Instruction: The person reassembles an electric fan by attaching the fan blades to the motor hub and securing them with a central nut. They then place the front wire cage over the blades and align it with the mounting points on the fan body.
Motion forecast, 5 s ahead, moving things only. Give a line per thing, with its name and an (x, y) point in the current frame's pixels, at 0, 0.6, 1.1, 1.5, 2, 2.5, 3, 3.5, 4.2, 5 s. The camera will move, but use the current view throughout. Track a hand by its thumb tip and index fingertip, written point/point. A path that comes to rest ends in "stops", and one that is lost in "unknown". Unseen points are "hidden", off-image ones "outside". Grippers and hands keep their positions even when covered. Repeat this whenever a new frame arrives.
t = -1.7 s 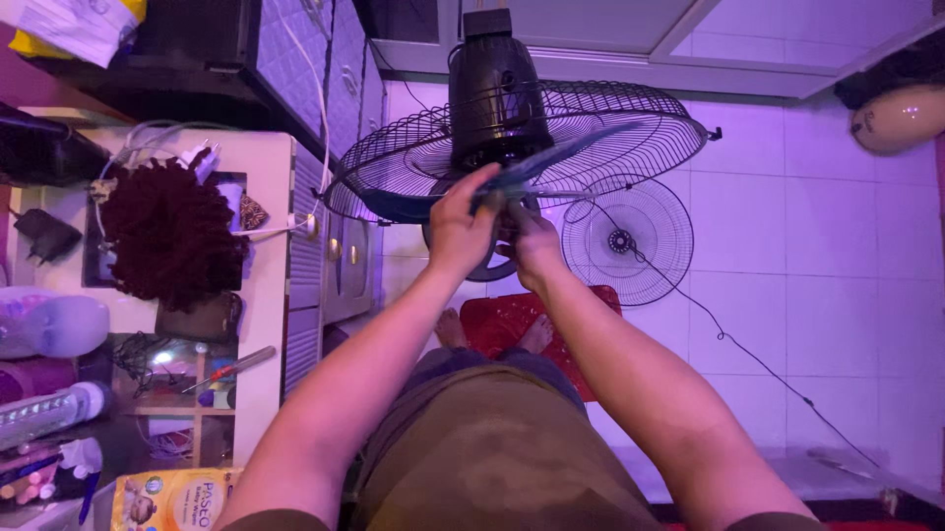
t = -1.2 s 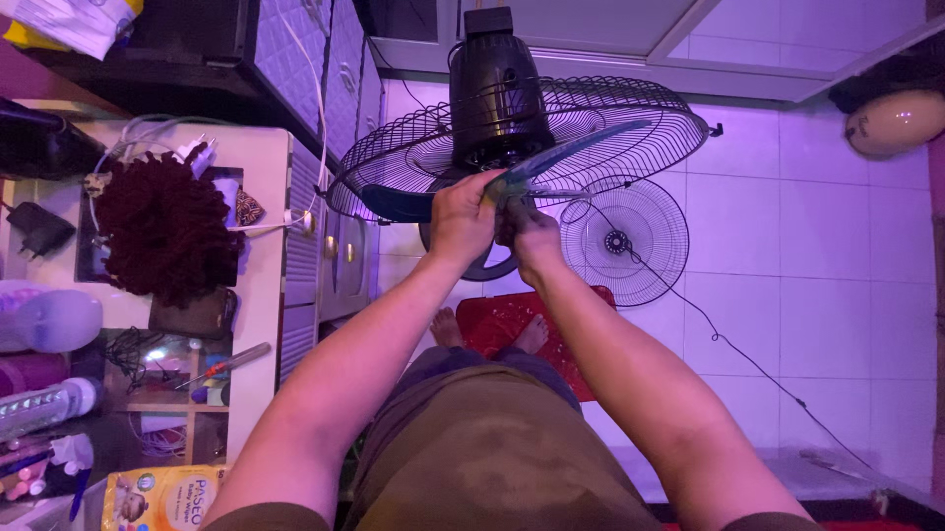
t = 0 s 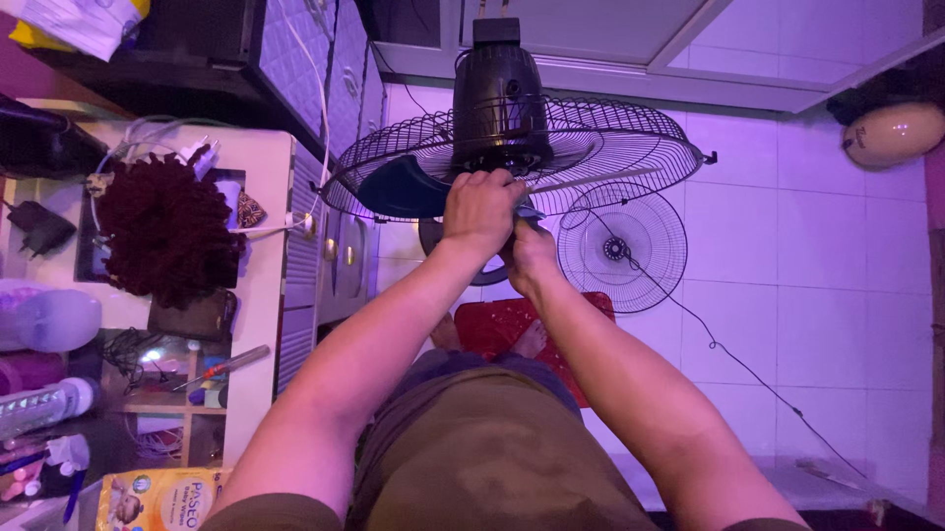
left hand: (511, 196)/(521, 190) (430, 214)/(423, 201) (441, 197)/(446, 189) (446, 198)/(449, 191) (465, 201)/(457, 179) (435, 206)/(372, 174) (447, 188)/(438, 184) (412, 256)/(352, 231) (437, 250)/(413, 240) (473, 224)/(451, 213)
right hand: (512, 214)/(503, 213) (508, 204)/(498, 215) (508, 200)/(497, 215) (509, 200)/(500, 219) (497, 207)/(496, 216) (506, 205)/(496, 221) (514, 201)/(504, 215) (528, 269)/(545, 231) (503, 219)/(498, 225) (525, 209)/(504, 217)

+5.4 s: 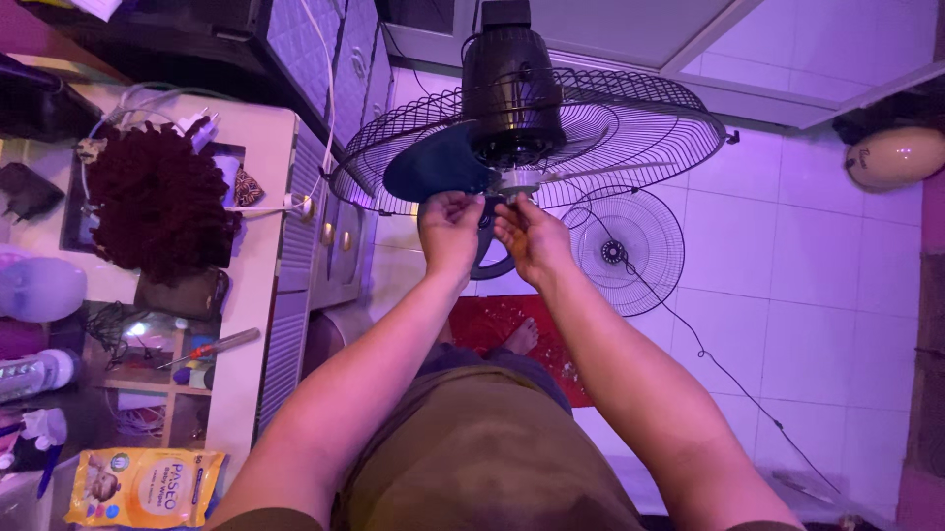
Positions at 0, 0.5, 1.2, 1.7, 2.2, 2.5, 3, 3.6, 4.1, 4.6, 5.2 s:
blue fan blades: (506, 178) (506, 180) (506, 180) (507, 179) (504, 183) (513, 180) (511, 179) (497, 184) (507, 203) stops
central blade nut: (512, 196) (515, 198) (515, 198) (516, 197) (513, 203) (521, 204) (527, 205) stops
left hand: (480, 197)/(466, 196) (449, 198)/(437, 187) (452, 197)/(441, 188) (452, 195)/(442, 187) (470, 199)/(449, 173) (511, 196)/(512, 166) (515, 205)/(522, 164) (489, 230)/(476, 189) (473, 321)/(470, 301) (569, 331)/(559, 293) (570, 313)/(567, 279)
right hand: (526, 197)/(513, 204) (517, 197)/(507, 209) (514, 195)/(506, 212) (510, 195)/(506, 213) (517, 198)/(507, 210) (519, 200)/(508, 210) (519, 203)/(512, 204) (543, 237)/(568, 196) (523, 297)/(531, 280) (618, 343)/(625, 336) (626, 334)/(642, 318)

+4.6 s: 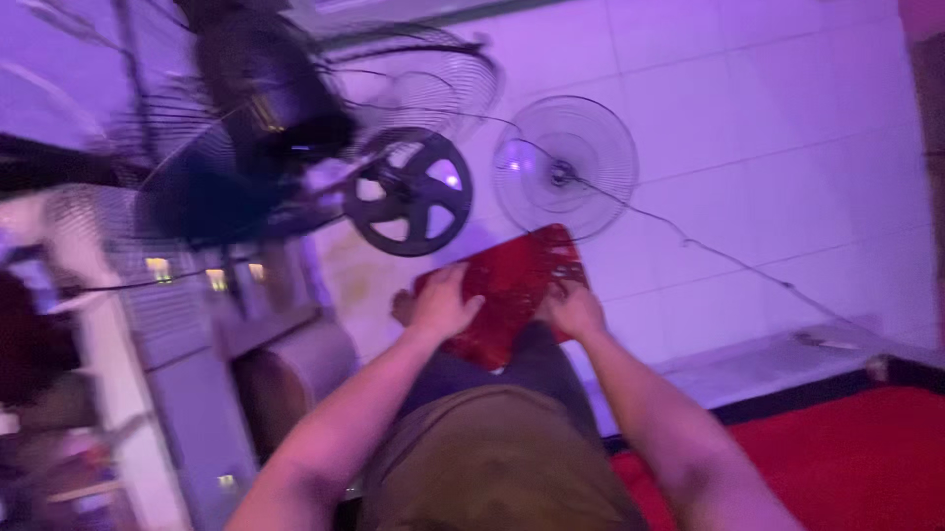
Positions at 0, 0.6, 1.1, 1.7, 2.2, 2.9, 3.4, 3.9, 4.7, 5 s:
front wire fan cage: (564, 170) (564, 170) (564, 170) (557, 179) (558, 206) (566, 155) (541, 302) (508, 301) (463, 184) (474, 166)
left hand: (479, 298)/(461, 260) (503, 271)/(492, 235) (498, 269)/(497, 239) (525, 263)/(530, 225) (541, 239)/(524, 226) (385, 277)/(406, 288) (479, 365)/(448, 365) (488, 360)/(450, 339) (291, 369)/(309, 307) (280, 342)/(300, 289)
right hand: (548, 292)/(558, 282) (573, 275)/(587, 253) (548, 286)/(569, 261) (576, 242)/(583, 235) (604, 222)/(617, 185) (768, 197)/(747, 187) (690, 374)/(751, 318) (587, 341)/(600, 313) (759, 157)/(708, 156) (712, 93)/(669, 64)

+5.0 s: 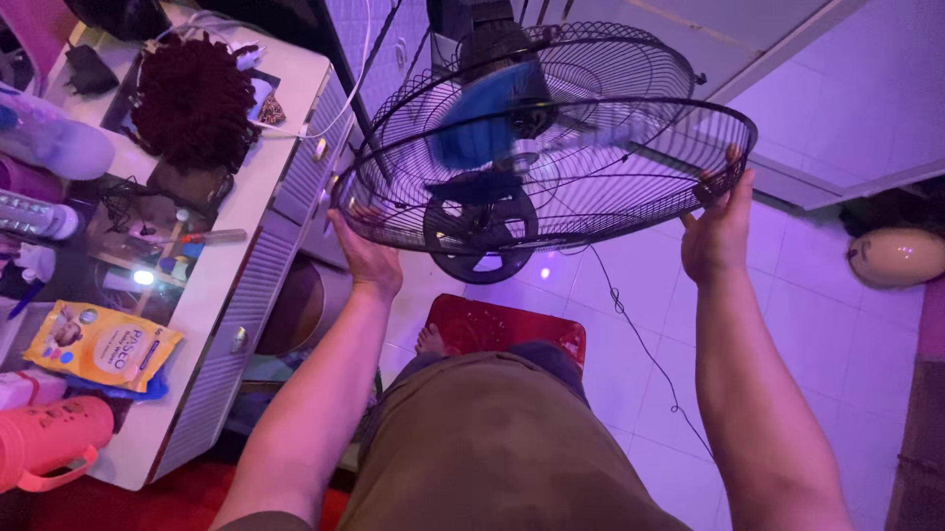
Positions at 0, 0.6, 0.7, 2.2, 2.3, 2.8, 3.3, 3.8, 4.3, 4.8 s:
front wire fan cage: (539, 180) (524, 210) (523, 211) (516, 185) (518, 185) (515, 169) (512, 150) (508, 149) stops
left hand: (326, 212)/(362, 187) (337, 216)/(362, 194) (338, 220)/(362, 198) (340, 203)/(363, 180) (341, 199)/(360, 176) (338, 191)/(354, 170) (329, 189)/(353, 191) (323, 187)/(355, 178) (326, 180)/(344, 167) (331, 174)/(345, 163)
right hand: (754, 177)/(728, 153) (719, 152)/(696, 133) (716, 151)/(694, 131) (694, 139)/(670, 127) (695, 138)/(668, 127) (697, 137)/(668, 124) (694, 130)/(661, 120) (693, 122)/(666, 110) (700, 110)/(671, 97) (712, 88)/(668, 76)

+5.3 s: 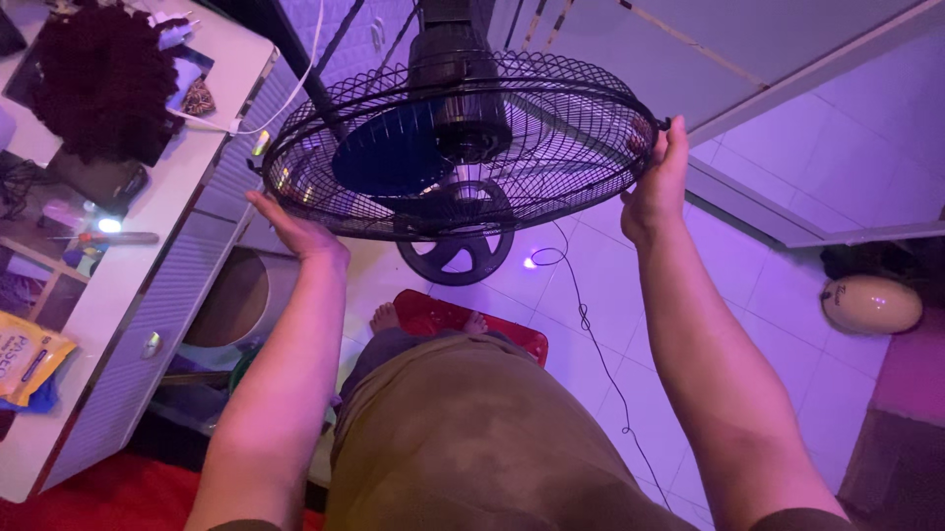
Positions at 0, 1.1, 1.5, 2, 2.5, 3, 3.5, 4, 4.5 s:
left hand: (249, 198)/(276, 171) (248, 191)/(281, 161) (242, 191)/(288, 154) (254, 198)/(285, 166) (266, 228)/(298, 195) (365, 227)/(399, 188) (359, 231)/(388, 189) stops
right hand: (683, 122)/(630, 118) (667, 117)/(622, 115) (658, 119)/(617, 119) (602, 131)/(679, 65) (470, 90)/(483, 40) (469, 90)/(477, 34) (477, 51)/(477, 34) (459, 55)/(477, 32) (470, 61)/(478, 36)

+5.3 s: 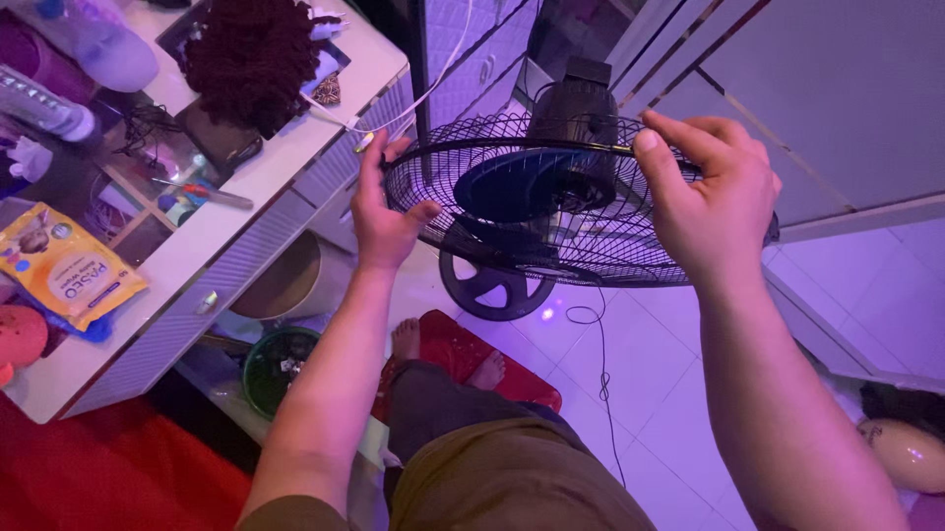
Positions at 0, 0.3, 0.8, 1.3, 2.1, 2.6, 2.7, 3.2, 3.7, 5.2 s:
front wire fan cage: (561, 215) (558, 215) (578, 221) (579, 226) (589, 234) (595, 241) (596, 240) (585, 233) (588, 219) (543, 215)
left hand: (440, 214)/(379, 136) (436, 209)/(392, 141) (441, 210)/(402, 150) (378, 129)/(419, 140) (383, 174)/(433, 157) (394, 181)/(432, 165) (393, 179)/(431, 165) (378, 217)/(408, 216) (394, 205)/(410, 199) (408, 191)/(400, 143)
right hand: (641, 140)/(653, 117) (657, 191)/(702, 125) (803, 224)/(751, 209) (797, 225)/(753, 222) (822, 224)/(764, 216) (826, 224)/(774, 217) (826, 224)/(778, 216) (815, 227)/(754, 218) (808, 217)/(749, 215) (675, 275)/(650, 257)

